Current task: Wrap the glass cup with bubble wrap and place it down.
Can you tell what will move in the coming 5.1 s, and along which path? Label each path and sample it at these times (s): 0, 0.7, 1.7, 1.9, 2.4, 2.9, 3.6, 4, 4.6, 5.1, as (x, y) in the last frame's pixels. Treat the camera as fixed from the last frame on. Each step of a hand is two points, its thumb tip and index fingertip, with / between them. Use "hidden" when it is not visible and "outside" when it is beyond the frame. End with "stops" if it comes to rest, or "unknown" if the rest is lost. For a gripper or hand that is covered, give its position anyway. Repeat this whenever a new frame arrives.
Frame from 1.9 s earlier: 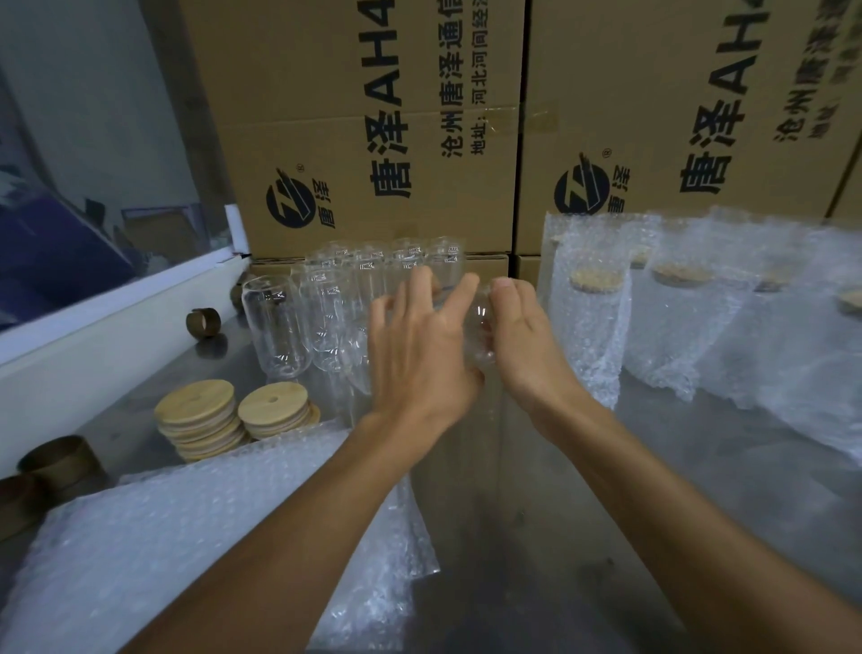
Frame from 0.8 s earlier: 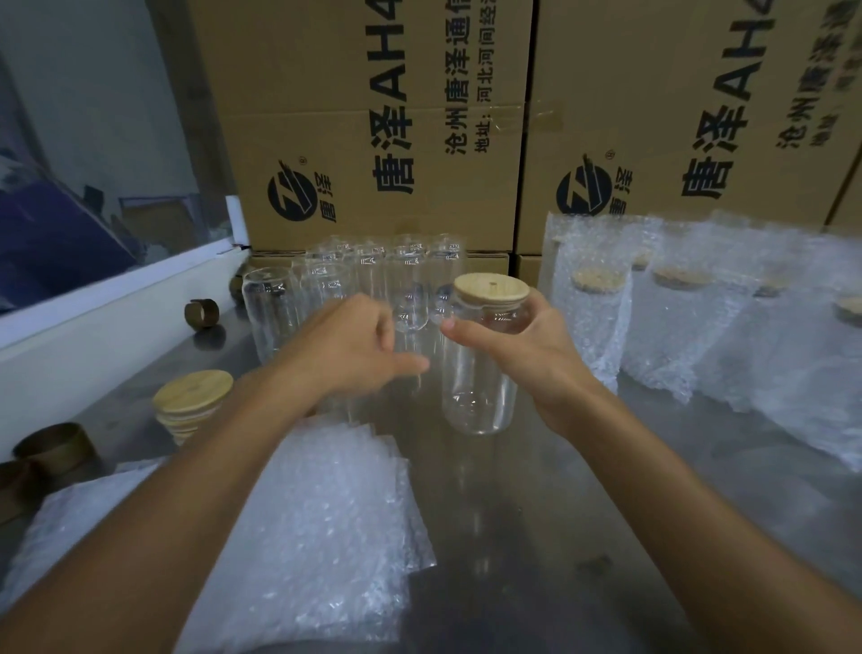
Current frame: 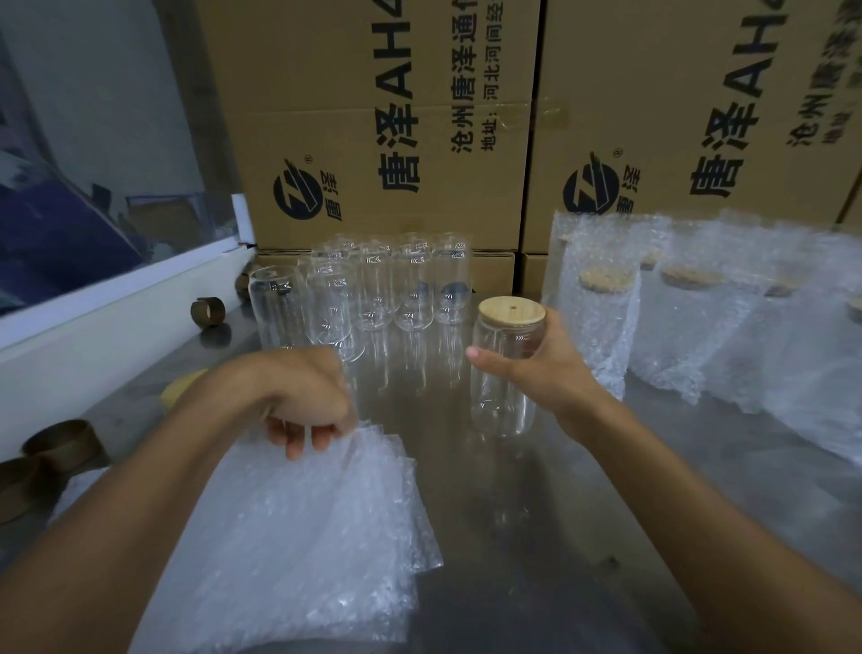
clear glass cup: (505, 375) (517, 334) (488, 338) (497, 330) (510, 318) (500, 323) (481, 353) (444, 366) (466, 362) (479, 389)
round wooden lid: (512, 312) (571, 289) (541, 319) (553, 300) (581, 312) (564, 298) (501, 297) (440, 311) (458, 302) (463, 324)
bubble wrap bag: (263, 526) (324, 329) (429, 398) (437, 393) (440, 384) (437, 383) (454, 407) (447, 413) (471, 384) (484, 375)
left hand: (342, 422)/(331, 434) (412, 283)/(426, 279) (437, 373)/(432, 367) (442, 365)/(426, 367) (448, 352)/(431, 365) (408, 346)/(420, 359) (425, 355)/(435, 369) (401, 373)/(416, 380) (423, 326)/(426, 332) (433, 270)/(441, 281)
right hand: (467, 352)/(511, 310) (510, 305)/(494, 330) (535, 299)/(472, 349) (541, 293)/(471, 334) (537, 290)/(476, 318) (481, 340)/(486, 320) (451, 382)/(480, 338) (475, 402)/(474, 356) (509, 330)/(513, 319) (514, 298)/(517, 309)

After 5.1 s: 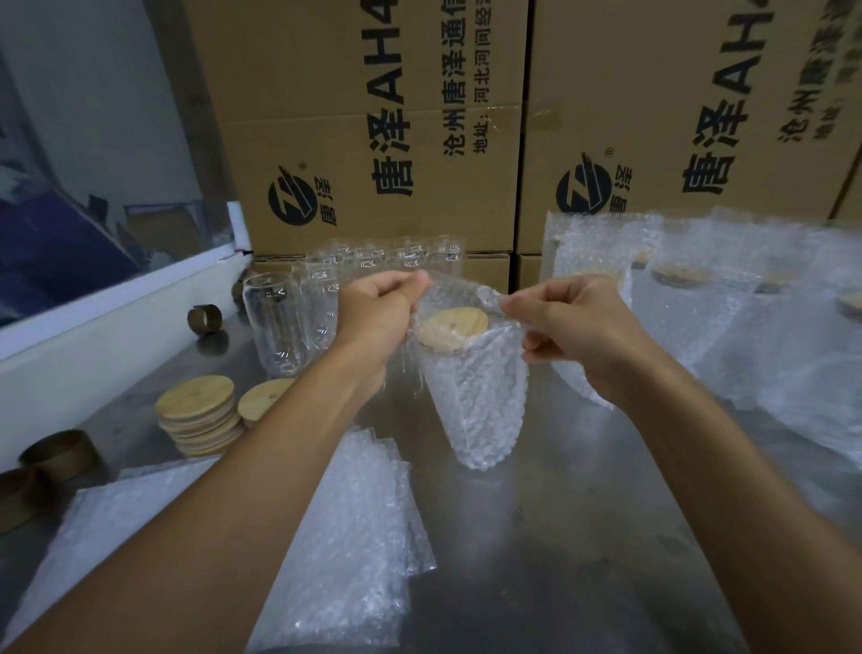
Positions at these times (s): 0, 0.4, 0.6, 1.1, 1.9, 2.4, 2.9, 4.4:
clear glass cup: (470, 391) (492, 390) (496, 391) (489, 391) (487, 389) (490, 390) (487, 393) (738, 360)
round wooden lid: (453, 326) (490, 322) (497, 323) (491, 326) (488, 324) (492, 324) (479, 338) (754, 294)
bubble wrap bag: (471, 378) (496, 376) (500, 377) (496, 378) (492, 377) (492, 380) (488, 382) (737, 356)
left hand: (422, 274)/(430, 285) (515, 342)/(490, 314) (468, 324)/(458, 323) (491, 382)/(441, 293) (470, 315)/(467, 325) (489, 287)/(479, 324) (509, 333)/(490, 304) (507, 387)/(504, 389)
right hand: (502, 300)/(506, 311) (548, 286)/(548, 323) (559, 287)/(555, 320) (500, 456)/(474, 381) (517, 299)/(545, 303) (499, 313)/(512, 314) (484, 301)/(465, 319) (698, 314)/(783, 304)

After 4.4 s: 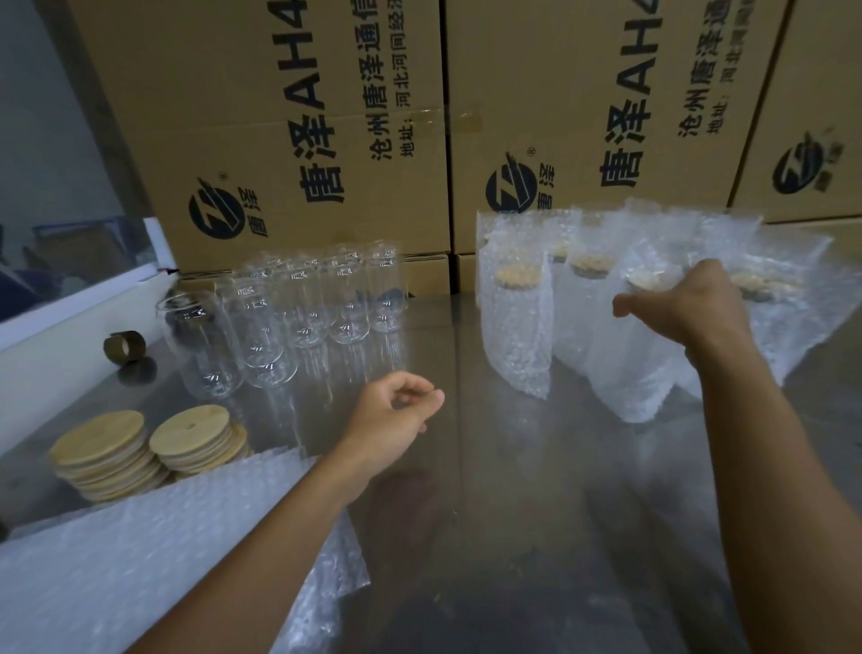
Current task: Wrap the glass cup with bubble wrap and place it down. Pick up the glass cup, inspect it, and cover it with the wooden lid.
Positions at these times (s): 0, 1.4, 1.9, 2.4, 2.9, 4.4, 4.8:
clear glass cup: (264, 332) (264, 332) (264, 335) (275, 333) (394, 380) (374, 376) (364, 375)
left hand: (438, 389)/(434, 392) (336, 351)/(339, 352) (295, 326)/(260, 271) (280, 325)/(289, 330) (401, 337)/(395, 336) (401, 430)/(360, 358) (405, 425)/(360, 374)
right hand: (609, 303)/(680, 287) (444, 293)/(439, 293) (438, 396)/(430, 402) (437, 390)/(429, 390) (392, 384)/(418, 316) (403, 310)/(382, 325) (369, 351)/(376, 319)

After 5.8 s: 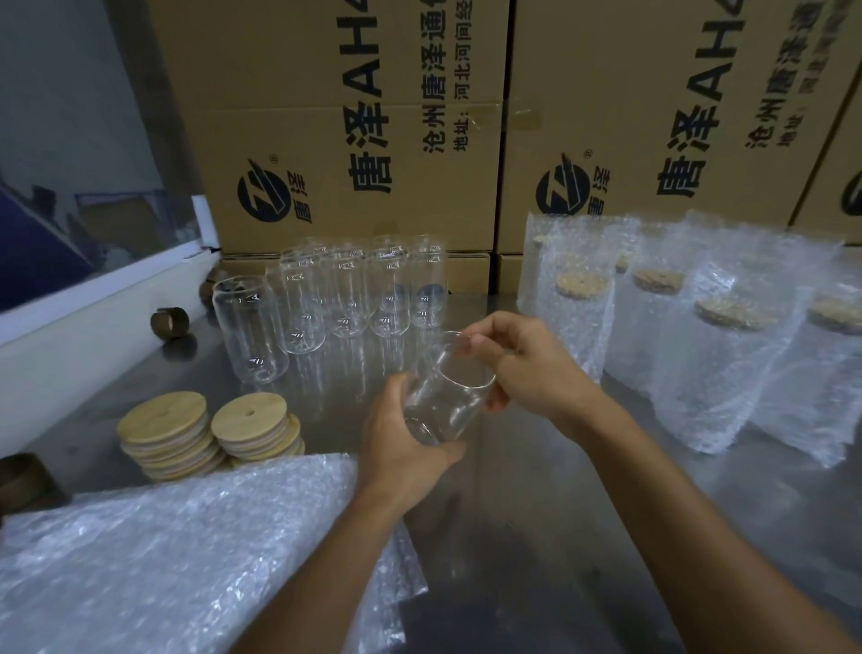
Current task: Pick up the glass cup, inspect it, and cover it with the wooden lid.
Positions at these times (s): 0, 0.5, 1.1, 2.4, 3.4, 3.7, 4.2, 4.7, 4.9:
clear glass cup: (448, 387) (443, 386) (424, 397) (449, 373) (440, 367) (448, 363) (436, 360) (416, 343) (426, 351)
left hand: (463, 447)/(425, 382) (487, 434)/(424, 378) (373, 360)/(397, 367) (435, 376)/(412, 385) (415, 364)/(404, 387) (433, 375)/(389, 364) (419, 371)/(369, 342) (426, 373)/(396, 350) (434, 382)/(408, 350)
right hand: (472, 335)/(463, 343) (433, 340)/(451, 329) (413, 362)/(420, 326) (480, 290)/(479, 326) (470, 304)/(459, 305) (492, 294)/(479, 325) (464, 323)/(479, 335) (430, 409)/(429, 314) (432, 375)/(443, 291)

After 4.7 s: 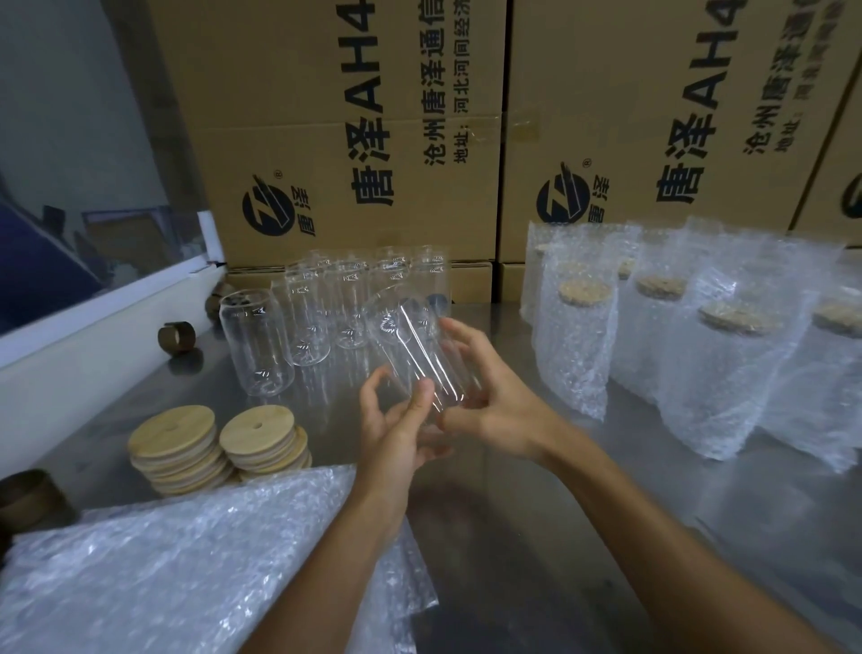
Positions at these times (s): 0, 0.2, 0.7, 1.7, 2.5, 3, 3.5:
clear glass cup: (422, 353) (432, 362) (468, 357) (490, 353) (488, 365) (481, 371) (483, 374)
left hand: (432, 384)/(401, 361) (441, 392)/(414, 361) (481, 420)/(443, 392) (465, 404)/(470, 409) (460, 398)/(504, 432) (467, 410)/(457, 417) (464, 400)/(472, 400)
right hand: (436, 420)/(434, 325) (438, 386)/(447, 301) (444, 340)/(490, 276) (491, 303)/(481, 307) (507, 307)/(473, 327) (511, 304)/(471, 320) (524, 304)/(479, 311)

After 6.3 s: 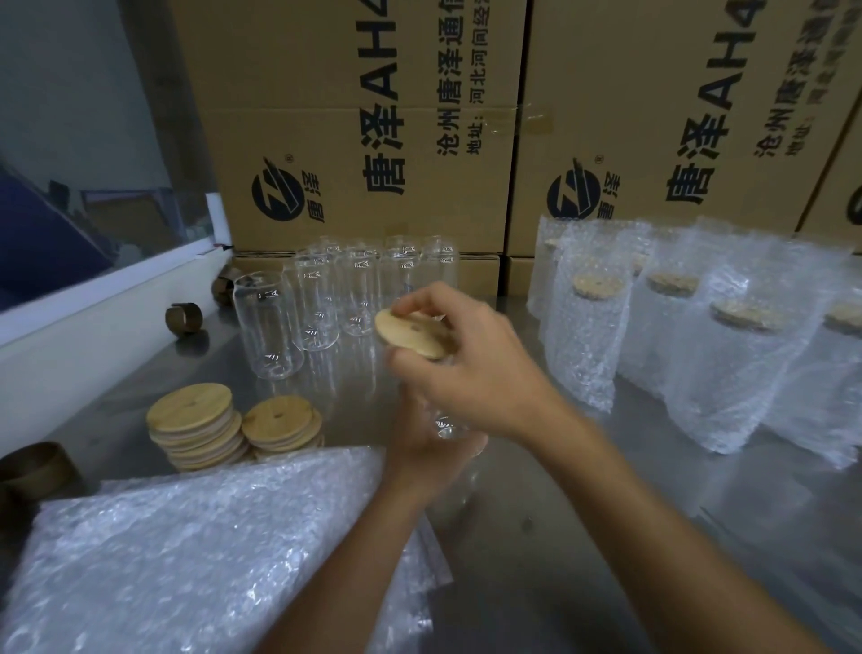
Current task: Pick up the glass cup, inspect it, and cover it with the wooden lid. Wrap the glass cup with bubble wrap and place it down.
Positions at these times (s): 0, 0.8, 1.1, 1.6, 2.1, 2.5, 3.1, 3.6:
clear glass cup: (444, 418) (459, 381) (461, 379) (473, 374) (477, 372) (484, 368) (502, 374) (505, 374)
round wooden lid: (415, 334) (493, 338) (496, 337) (498, 314) (492, 306) (497, 299) (507, 315) (509, 314)
bubble wrap bag: (209, 553) (209, 553) (209, 553) (209, 553) (209, 553) (209, 553) (283, 539) (290, 533)
left hand: (487, 434)/(431, 376) (466, 429)/(428, 357) (473, 430)/(433, 357) (493, 427)/(439, 352) (502, 421)/(443, 358) (506, 413)/(450, 349) (371, 462)/(336, 443) (338, 442)/(354, 428)
right hand: (385, 352)/(388, 316) (480, 372)/(471, 306) (478, 370)/(474, 299) (462, 307)/(496, 311) (453, 316)/(485, 281) (454, 354)/(483, 303) (466, 365)/(506, 315) (477, 362)/(524, 298)

